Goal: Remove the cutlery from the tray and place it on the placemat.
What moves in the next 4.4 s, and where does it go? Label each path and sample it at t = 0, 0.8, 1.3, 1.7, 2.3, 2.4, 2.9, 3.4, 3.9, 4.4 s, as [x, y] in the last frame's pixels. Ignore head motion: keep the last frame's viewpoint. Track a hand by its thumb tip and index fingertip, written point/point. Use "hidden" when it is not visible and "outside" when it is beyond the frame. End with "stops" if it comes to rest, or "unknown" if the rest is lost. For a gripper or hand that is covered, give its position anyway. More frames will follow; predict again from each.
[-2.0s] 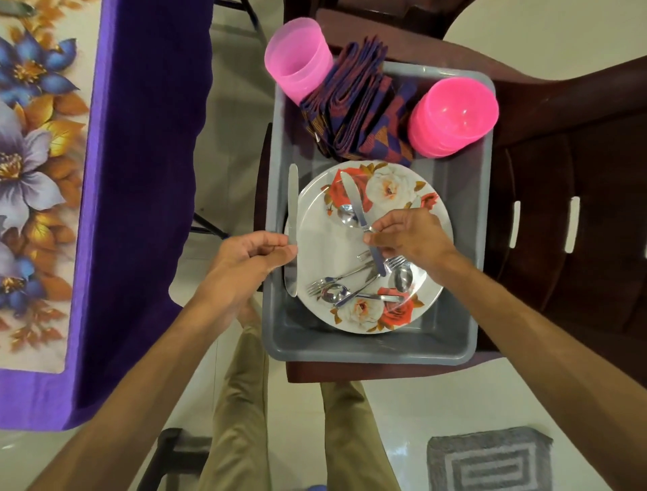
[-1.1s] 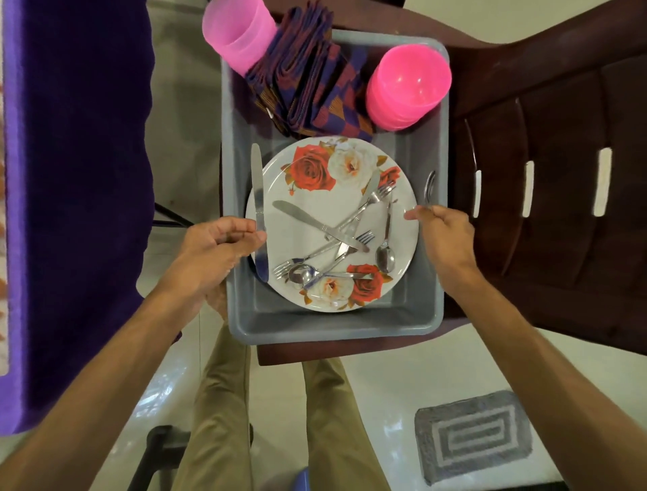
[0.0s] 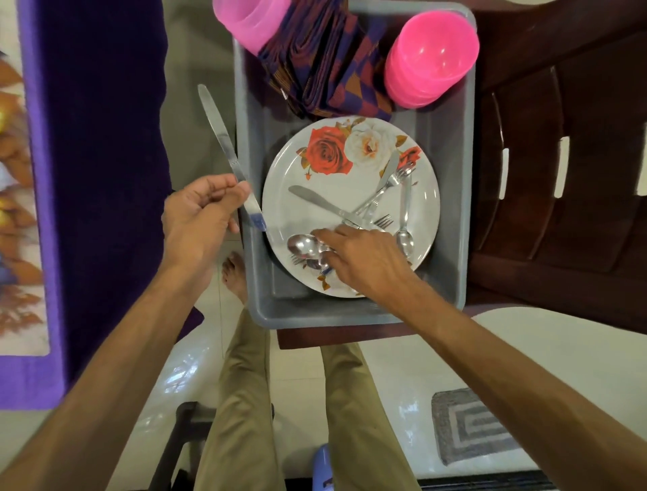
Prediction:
steel table knife: [231, 158] [218, 181] [213, 187] [188, 193] hidden hidden hidden outside outside outside
steel spoon: [326, 249] [345, 187] [303, 233] [485, 134] hidden hidden hidden outside outside outside
steel fork: [325, 244] [325, 244] [342, 207] [366, 155] hidden hidden hidden outside outside outside
steel spoon: [345, 250] [345, 235] [364, 213] [364, 213] [364, 213] [364, 213] [364, 213] [364, 213] hidden hidden
left hand: [245, 184]/[239, 180] [230, 206]/[227, 199] [224, 211]/[220, 204] [203, 225]/[201, 209] unknown
right hand: [326, 251]/[317, 232] [343, 204]/[347, 191] [310, 237]/[308, 229] [422, 172]/[417, 173] unknown

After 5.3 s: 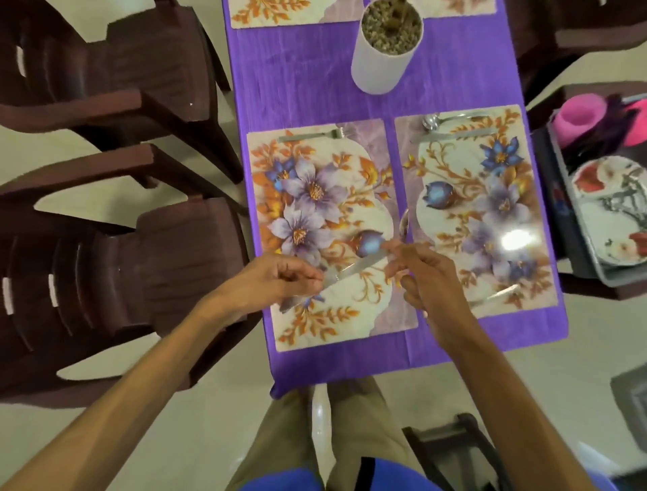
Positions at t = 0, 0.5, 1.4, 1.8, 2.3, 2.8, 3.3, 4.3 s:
steel table knife: [339, 275] [335, 320] [337, 305] [350, 307] [346, 314] stops
steel spoon: [404, 238] [418, 298] [421, 316] [402, 294] [404, 298] [395, 327] [361, 344] [353, 337]
left hand: [319, 284]/[323, 284] [278, 326]/[284, 319] [334, 308]/[339, 306] [336, 320]/[330, 301] [309, 325]/[303, 311] [329, 347]/[328, 337] [332, 376]/[345, 370] [318, 347]/[314, 337]
right hand: [398, 244]/[386, 252] [403, 312]/[397, 314] [407, 318]/[402, 322] [389, 302]/[392, 294] [395, 309]/[394, 300] [399, 317]/[386, 320] [374, 344]/[362, 338] [398, 330]/[395, 317]

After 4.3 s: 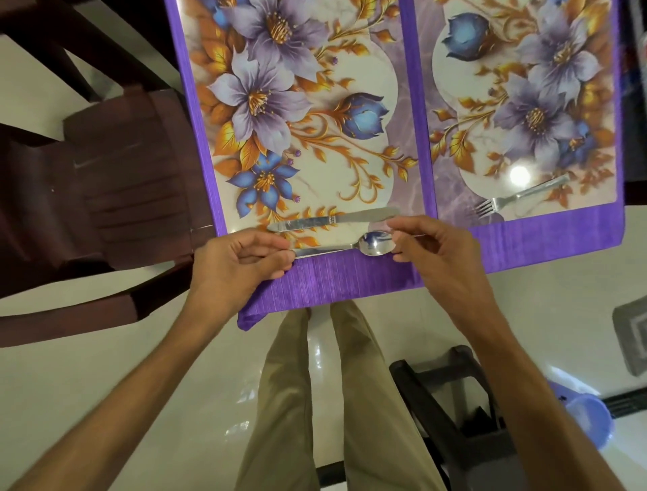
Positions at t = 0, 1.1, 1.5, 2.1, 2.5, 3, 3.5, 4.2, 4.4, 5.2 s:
left hand: [289, 257]/[284, 246] [296, 250]/[283, 230] outside/[605, 219] outside outside outside outside outside outside outside
right hand: [401, 233]/[396, 218] [474, 216]/[472, 204] outside outside outside outside outside outside outside outside

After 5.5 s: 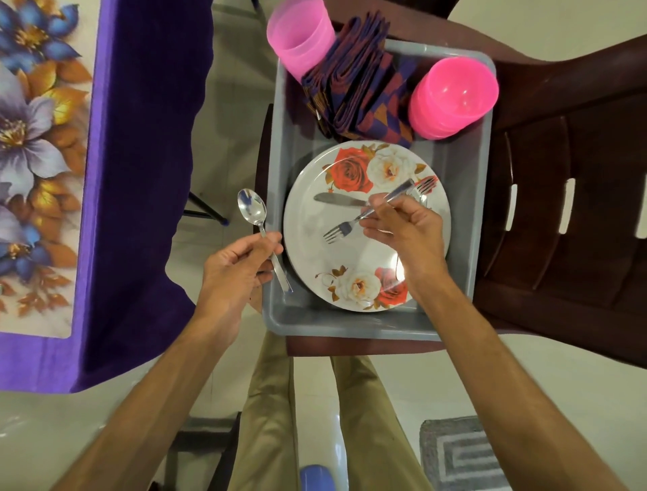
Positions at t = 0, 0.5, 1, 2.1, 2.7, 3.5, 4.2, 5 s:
steel table knife: [359, 201] [359, 201] [360, 205] outside hidden hidden hidden hidden
steel spoon: [265, 238] [283, 246] [264, 243] outside hidden hidden hidden hidden
steel fork: [369, 212] [299, 265] [275, 263] outside hidden hidden hidden hidden
left hand: [272, 238]/[279, 236] [288, 257]/[299, 255] [271, 257]/[276, 246] outside unknown
right hand: [378, 202]/[372, 206] [303, 283]/[297, 272] [364, 224]/[354, 200] outside/[25, 209] unknown

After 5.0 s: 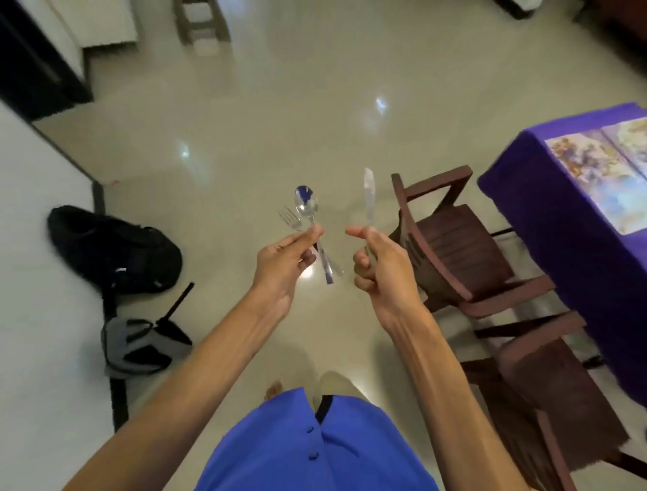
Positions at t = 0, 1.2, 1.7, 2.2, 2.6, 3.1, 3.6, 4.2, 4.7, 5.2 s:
steel table knife: [370, 218] [510, 26] [616, 64] [634, 86] [641, 98] [638, 105] [645, 120] outside outside outside
steel spoon: [315, 231] [505, 14] [608, 55] outside outside outside outside outside outside outside
steel fork: [310, 241] [495, 32] [583, 78] [609, 107] [574, 133] [575, 139] [580, 137] stops
left hand: [322, 232]/[322, 235] [513, 11]/[504, 22] [613, 57]/[600, 65] [630, 90]/[625, 97] [584, 122]/[585, 118] [586, 129]/[585, 122] [589, 127]/[588, 117] [622, 174]/[635, 177] [618, 181]/[631, 185] [619, 180]/[632, 184]
right hand: [371, 235]/[350, 234] [511, 28]/[503, 35] [591, 70]/[597, 71] [632, 85]/[628, 85] [638, 93]/[634, 100] [638, 101]/[632, 106] [644, 118]/[640, 121] outside outside outside/[645, 227]

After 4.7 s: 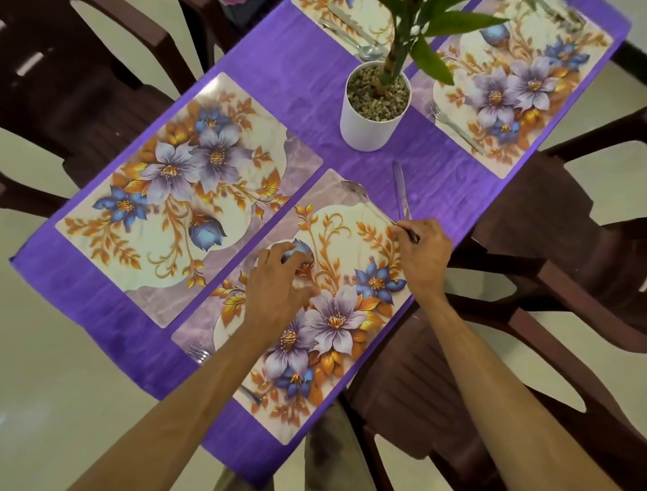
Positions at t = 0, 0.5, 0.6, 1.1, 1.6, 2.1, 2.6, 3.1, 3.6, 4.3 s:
steel table knife: [405, 208] [406, 213] [405, 213] [403, 200] [392, 187] [387, 191] [388, 228] [360, 232] [365, 227] [367, 228]
right hand: [397, 227]/[400, 224] [400, 233]/[402, 234] [399, 233]/[402, 233] [392, 221]/[401, 216] [377, 207]/[382, 208] [373, 210]/[378, 211] [413, 254]/[409, 244] [381, 250]/[394, 243] [391, 249]/[397, 245] [407, 259]/[414, 257]

